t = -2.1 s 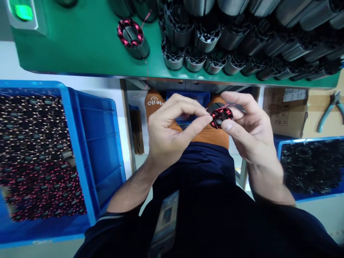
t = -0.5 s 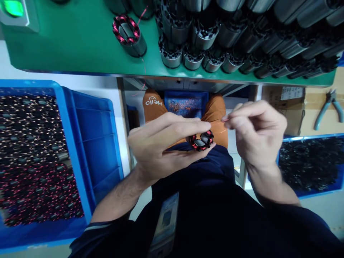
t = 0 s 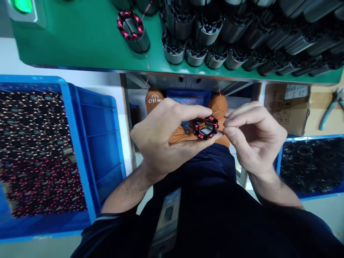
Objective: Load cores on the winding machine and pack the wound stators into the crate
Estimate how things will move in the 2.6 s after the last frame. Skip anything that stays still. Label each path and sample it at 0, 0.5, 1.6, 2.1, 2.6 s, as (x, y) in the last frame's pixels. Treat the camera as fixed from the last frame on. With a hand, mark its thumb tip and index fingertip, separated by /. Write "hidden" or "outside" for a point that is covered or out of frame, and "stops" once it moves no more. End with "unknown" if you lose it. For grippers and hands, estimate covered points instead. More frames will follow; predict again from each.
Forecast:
stator with red windings: (205, 127) (203, 130) (206, 136) (218, 128) (205, 132)
left hand: (222, 128)/(213, 114) (225, 129)/(209, 115) (217, 143)/(211, 124) (216, 139)/(226, 143) (210, 138)/(216, 136)
right hand: (218, 130)/(222, 128) (209, 133)/(210, 122) (214, 138)/(219, 140) (228, 147)/(225, 148) (233, 147)/(241, 135)

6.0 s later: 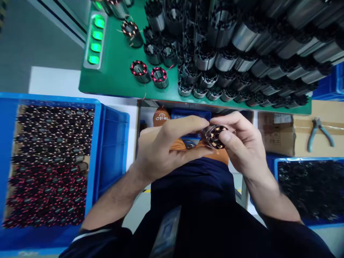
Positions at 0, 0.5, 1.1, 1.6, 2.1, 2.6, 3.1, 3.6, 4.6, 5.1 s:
stator with copper windings: (215, 136) (217, 139) (225, 133) (223, 140) (226, 139) (228, 138) (227, 140) (217, 140) (203, 142) (199, 143)
left hand: (214, 149)/(212, 126) (201, 139)/(212, 145) (208, 140)/(208, 132) (211, 132)/(208, 134) (211, 137)/(204, 142) (213, 137)/(204, 138) (203, 130)/(199, 130) (218, 163)/(210, 124) (217, 153)/(209, 135) (219, 148)/(207, 134)
right hand: (213, 131)/(209, 122) (216, 136)/(212, 130) (221, 145)/(234, 129) (224, 144)/(226, 124) (228, 141)/(229, 123) (230, 139)/(227, 122) (229, 144)/(226, 126) (215, 149)/(224, 126) (207, 153)/(213, 145) (205, 146)/(207, 136)

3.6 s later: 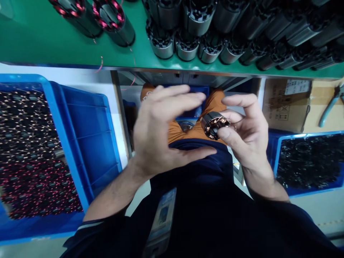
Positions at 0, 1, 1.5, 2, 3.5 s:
stator with copper windings: (216, 125) (196, 130) (190, 132) (186, 131) (197, 138)
left hand: (216, 155)/(204, 102) (215, 144)/(204, 119) (218, 138)/(201, 118) (209, 134)/(207, 125) (202, 145)/(207, 135)
right hand: (213, 138)/(226, 105) (202, 144)/(209, 134) (199, 136)/(202, 120) (199, 135)/(201, 132) (222, 165)/(249, 154)

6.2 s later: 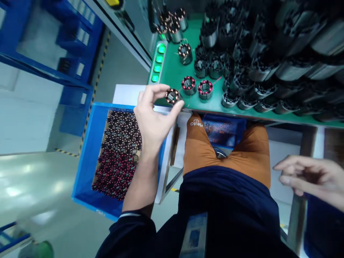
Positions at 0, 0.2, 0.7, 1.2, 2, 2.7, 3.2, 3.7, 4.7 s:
stator with copper windings: (173, 96) (173, 86) (172, 88) stops
stator with copper windings: (185, 54) (185, 54) (184, 47) (267, 164) (292, 151) (293, 158) (266, 161) (265, 159) (245, 157)
left hand: (184, 106)/(173, 91) (176, 88)/(167, 73) (191, 59)/(184, 51) (275, 182)/(306, 156) (236, 152)/(234, 153) (254, 149)/(246, 152) (263, 156)/(260, 159) (268, 193)/(258, 138) (266, 164)/(256, 151)

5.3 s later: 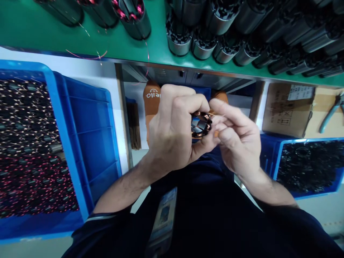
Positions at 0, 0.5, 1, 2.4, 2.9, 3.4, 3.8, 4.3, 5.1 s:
stator with copper windings: (200, 125) (206, 132) (208, 120) (222, 130) (219, 137) (222, 138) (234, 139) (207, 124) (189, 115)
cutting pliers with light blue handles: (335, 109) (335, 109) (335, 109) (335, 109) (335, 109) (335, 109) (335, 109) (337, 111) (278, 139)
left hand: (220, 125)/(208, 113) (216, 130)/(218, 120) (207, 115)/(204, 125) (223, 133)/(233, 136) (219, 142)/(234, 136) (222, 143)/(236, 137) (231, 140)/(233, 144) (215, 138)/(216, 124) (208, 116)/(194, 121)
right hand: (216, 126)/(210, 111) (212, 123)/(209, 124) (214, 138)/(219, 133) unknown

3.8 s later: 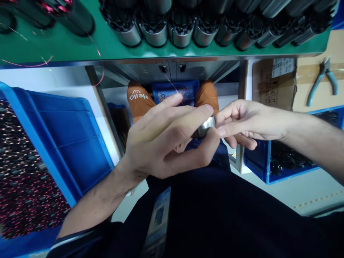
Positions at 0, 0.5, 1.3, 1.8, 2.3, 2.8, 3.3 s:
stator with copper windings: (205, 125) (174, 114) (148, 107) (136, 124) (133, 121) (126, 109) (134, 105)
cutting pliers with light blue handles: (324, 78) (318, 79) (255, 118) (154, 125) (151, 120) (161, 106) (146, 113)
left hand: (201, 128)/(206, 131) (187, 128)/(183, 113) (171, 106)/(154, 113) (158, 119)/(141, 129) (161, 121)/(139, 126) (134, 112)/(132, 117) (126, 95)/(146, 111)
right hand: (213, 139)/(221, 139) (305, 81)/(323, 71) (244, 126)/(245, 117) (183, 137)/(157, 119) (183, 132)/(153, 118) (177, 118)/(160, 97) (173, 117)/(149, 87)

